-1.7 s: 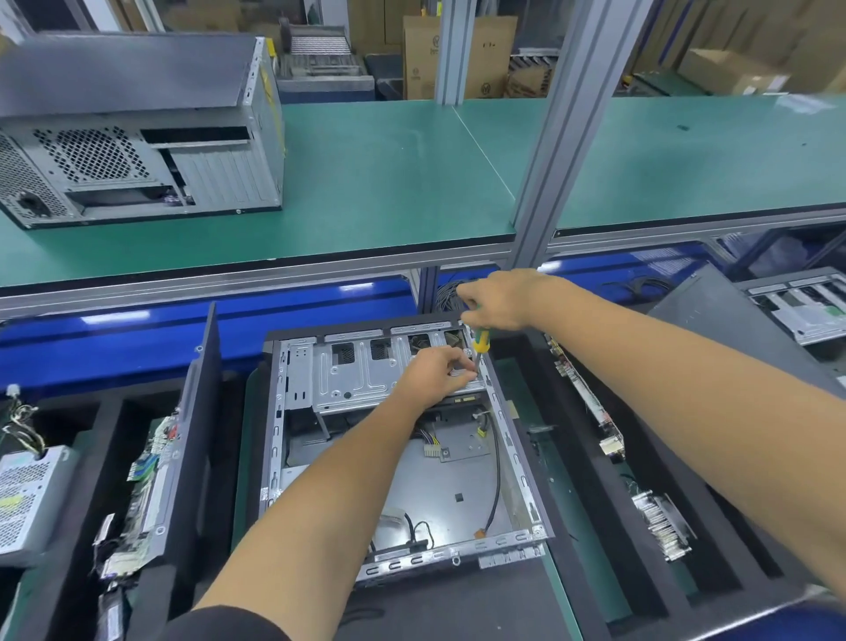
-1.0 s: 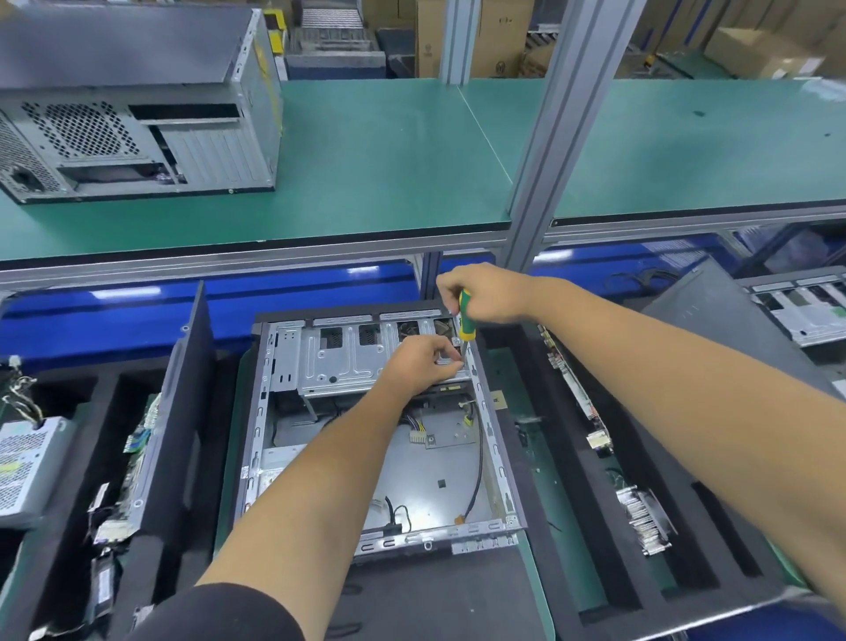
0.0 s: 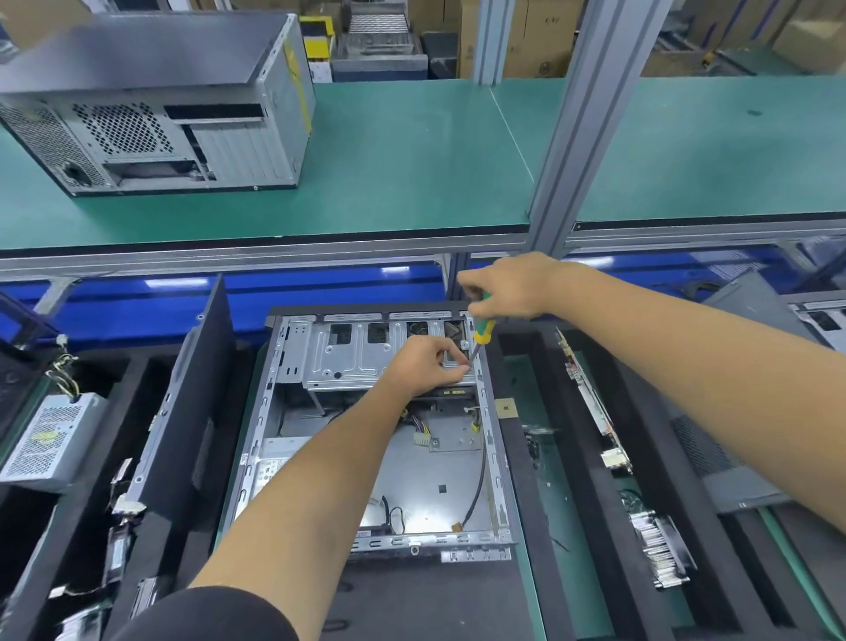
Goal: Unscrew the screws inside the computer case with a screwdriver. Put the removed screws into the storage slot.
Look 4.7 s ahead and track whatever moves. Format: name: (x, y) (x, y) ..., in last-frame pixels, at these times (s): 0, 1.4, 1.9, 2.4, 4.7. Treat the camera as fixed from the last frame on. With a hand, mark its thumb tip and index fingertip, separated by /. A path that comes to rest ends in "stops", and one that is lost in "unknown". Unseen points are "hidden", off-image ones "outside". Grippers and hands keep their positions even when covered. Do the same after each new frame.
green and yellow screwdriver: (482, 333) (473, 328) (472, 325) (478, 324) (591, 399)
left hand: (468, 367)/(465, 365) (462, 370)/(463, 366) (467, 370)/(465, 367) (462, 360)/(454, 353) (558, 463)/(554, 458)
right hand: (479, 307)/(485, 302) (470, 319)/(467, 308) (478, 308)/(463, 305) (482, 305)/(472, 300) (607, 411)/(624, 400)

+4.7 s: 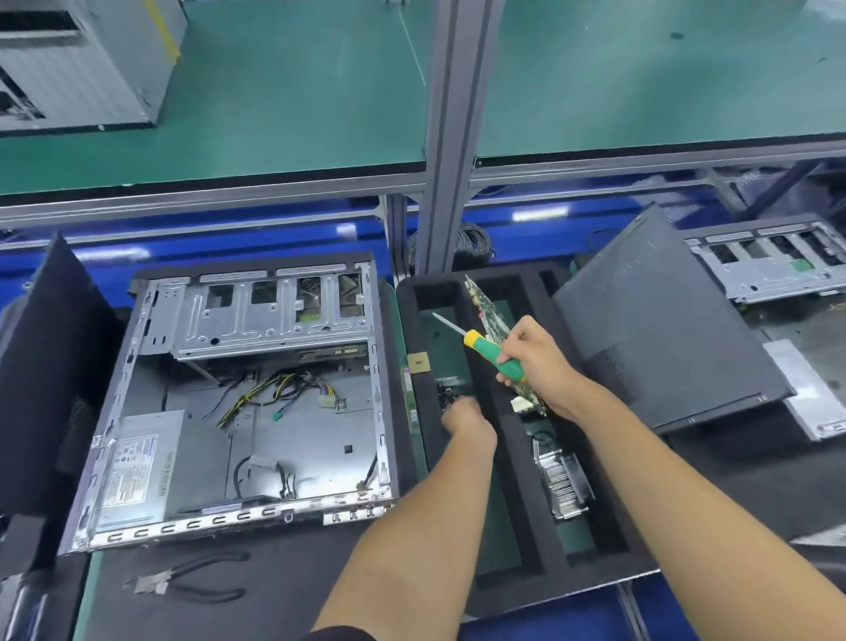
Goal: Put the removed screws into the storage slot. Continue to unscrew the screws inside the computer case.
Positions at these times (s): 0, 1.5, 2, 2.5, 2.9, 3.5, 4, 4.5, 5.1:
green and yellow screwdriver: (484, 348) (295, 249) (280, 255) (278, 257) (275, 259) (268, 264) (275, 264) (254, 261) (263, 267)
left hand: (464, 413)/(463, 408) (292, 291)/(293, 286) (296, 299)/(297, 300) (293, 301)/(294, 304) (295, 305)/(290, 305) (294, 302)/(292, 299) (289, 306)/(291, 302) (293, 309)/(290, 304) (296, 309)/(289, 303)
right hand: (500, 358)/(514, 345) (288, 212)/(303, 214) (262, 217)/(280, 217) (255, 213)/(273, 215) (253, 227)/(261, 223) (269, 243)/(249, 250) (268, 245)/(270, 235) (252, 272)/(260, 252) (267, 263)/(260, 263)

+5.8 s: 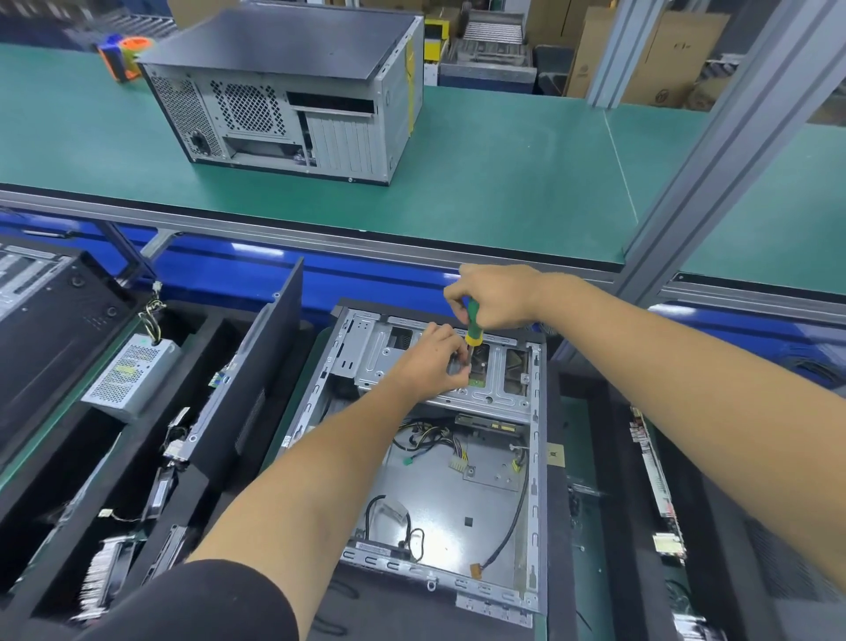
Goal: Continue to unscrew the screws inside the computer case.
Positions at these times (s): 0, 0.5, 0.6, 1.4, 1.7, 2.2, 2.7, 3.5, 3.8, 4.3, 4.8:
green and yellow screwdriver: (473, 330) (478, 329) (478, 334) (477, 335) (477, 331) (480, 335) (470, 335) (480, 336) (480, 331) (485, 329) (496, 343)
right hand: (479, 317)/(468, 320) (488, 322)/(470, 312) (470, 315)/(477, 305) (468, 318)/(474, 307) (487, 318)/(467, 311) (479, 315)/(482, 306) (457, 318)/(472, 309) (472, 318)/(484, 311) (484, 324)/(481, 312) (494, 313)/(486, 307) (498, 337)/(503, 320)

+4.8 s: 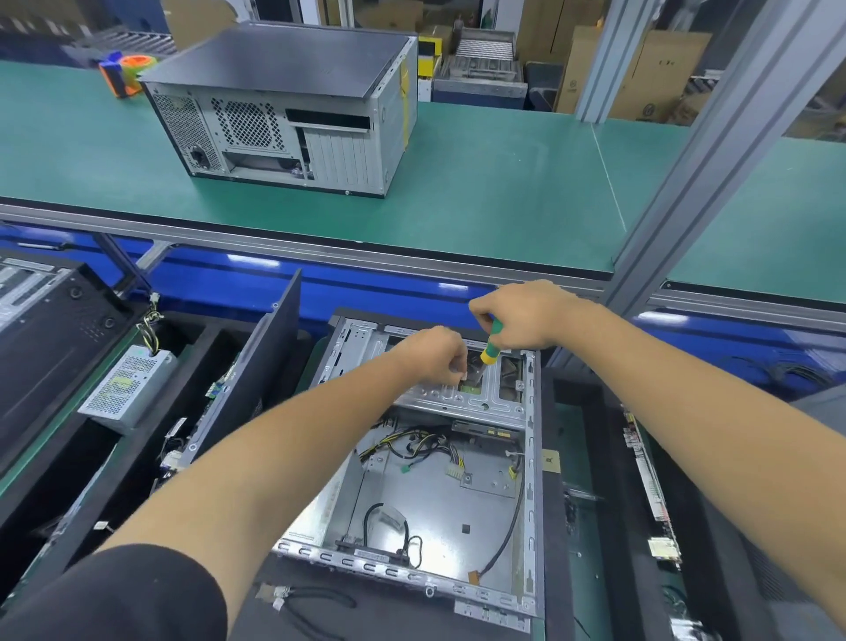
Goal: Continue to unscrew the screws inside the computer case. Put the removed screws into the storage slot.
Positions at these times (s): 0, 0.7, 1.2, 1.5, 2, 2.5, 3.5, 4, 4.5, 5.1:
green and yellow screwdriver: (490, 350) (518, 381) (516, 386) (515, 385) (516, 386) (515, 385) (473, 384) (481, 412) (551, 423) (550, 440)
left hand: (458, 375)/(459, 375) (460, 370)/(458, 370) (456, 368)/(451, 366) (458, 367)/(455, 364) (457, 368)/(454, 365) (456, 364)/(457, 363) (459, 381)/(473, 387) (484, 391)/(479, 395) (540, 443)/(553, 433) (541, 451)/(544, 448)
right hand: (493, 344)/(497, 328) (541, 386)/(541, 387) (535, 389)/(539, 394) (536, 388)/(539, 393) (537, 387)/(539, 393) (538, 387)/(540, 392) (496, 413)/(491, 414) (504, 409)/(495, 407) (556, 437)/(531, 396) (596, 518)/(585, 505)

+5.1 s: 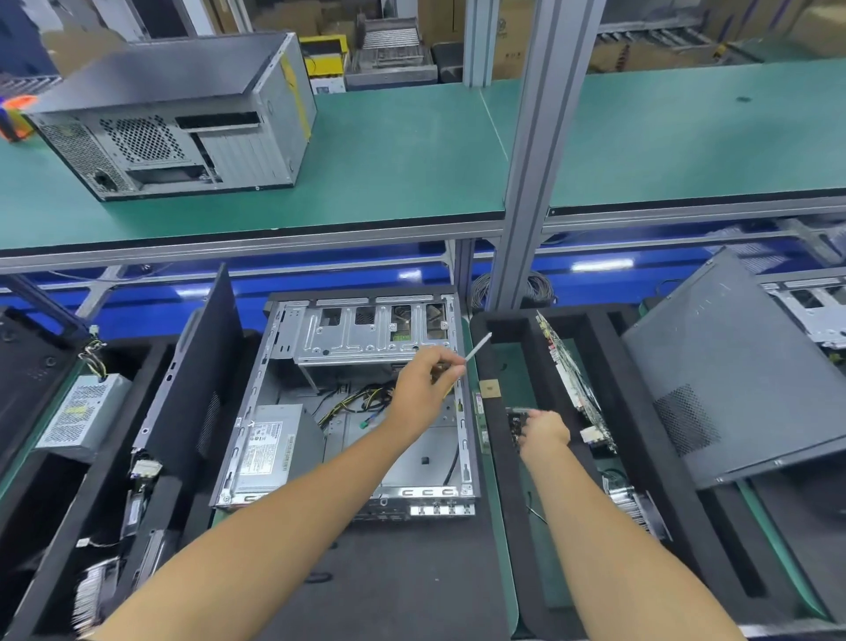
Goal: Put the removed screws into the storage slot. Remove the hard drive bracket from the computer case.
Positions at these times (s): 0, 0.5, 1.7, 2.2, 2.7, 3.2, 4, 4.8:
green and yellow screwdriver: (465, 357) (450, 354) (421, 349) (439, 347) (441, 346) (431, 354) (390, 392) (370, 399)
hard drive with green circuit board: (412, 338) (412, 338) (412, 338) (410, 354) (414, 393) (378, 417) (345, 344) (370, 325)
left hand: (459, 368)/(462, 365) (441, 366)/(441, 363) (397, 362)/(398, 354) (414, 361)/(393, 370) (416, 418)/(405, 410) (373, 416)/(364, 413) (339, 370)/(354, 368) (374, 363)/(363, 359)
right hand: (529, 422)/(523, 415) (548, 409)/(541, 418) (419, 369)/(425, 348) (440, 368)/(443, 355) (445, 368)/(445, 356) (435, 370)/(432, 361) (389, 375)/(392, 361) (383, 360)/(368, 360)

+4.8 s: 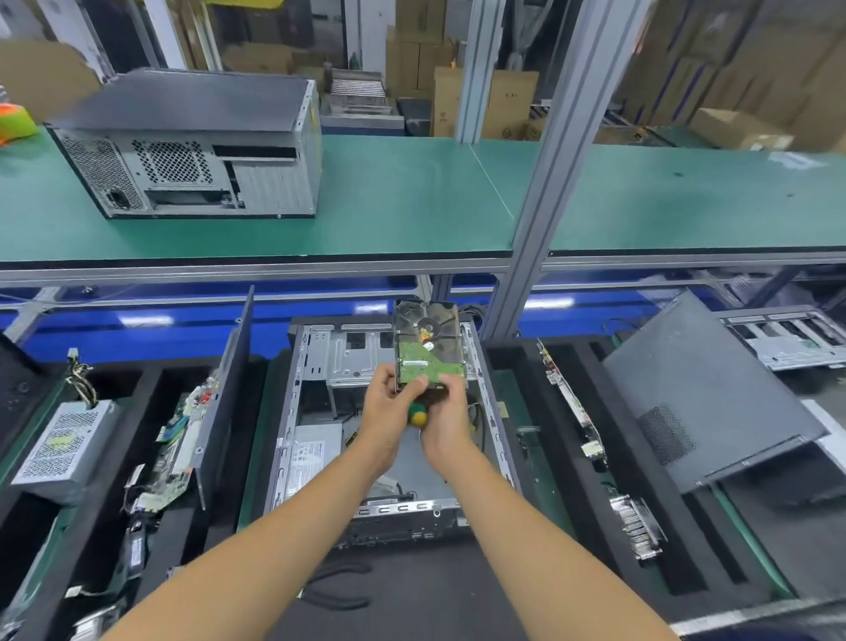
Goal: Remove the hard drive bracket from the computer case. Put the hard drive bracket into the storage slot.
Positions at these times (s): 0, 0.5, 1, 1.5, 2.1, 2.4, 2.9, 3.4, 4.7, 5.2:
green and yellow screwdriver: (418, 415) (378, 416) (365, 418) (422, 363) (513, 320) (570, 325) (633, 369) (607, 381) (422, 402) (375, 421)
hard drive with green circuit board: (428, 344) (434, 381) (420, 392) (482, 401) (571, 383) (621, 393) (676, 451) (738, 495) hidden hidden
left hand: (426, 380)/(415, 377) (411, 426)/(400, 402) (395, 430)/(392, 404) (457, 392)/(449, 367) (543, 380)/(544, 359) (589, 386)/(598, 368) (653, 434)/(663, 403) (621, 424)/(636, 416) (417, 411)/(429, 385) (380, 405)/(355, 398)
right hand: (432, 378)/(414, 379) (453, 395)/(453, 367) (441, 392)/(435, 359) (517, 416)/(507, 395) (587, 397)/(581, 373) (630, 414)/(634, 377) (694, 443)/(698, 436) (755, 492)/(768, 498) (449, 400)/(444, 397) (372, 429)/(372, 413)

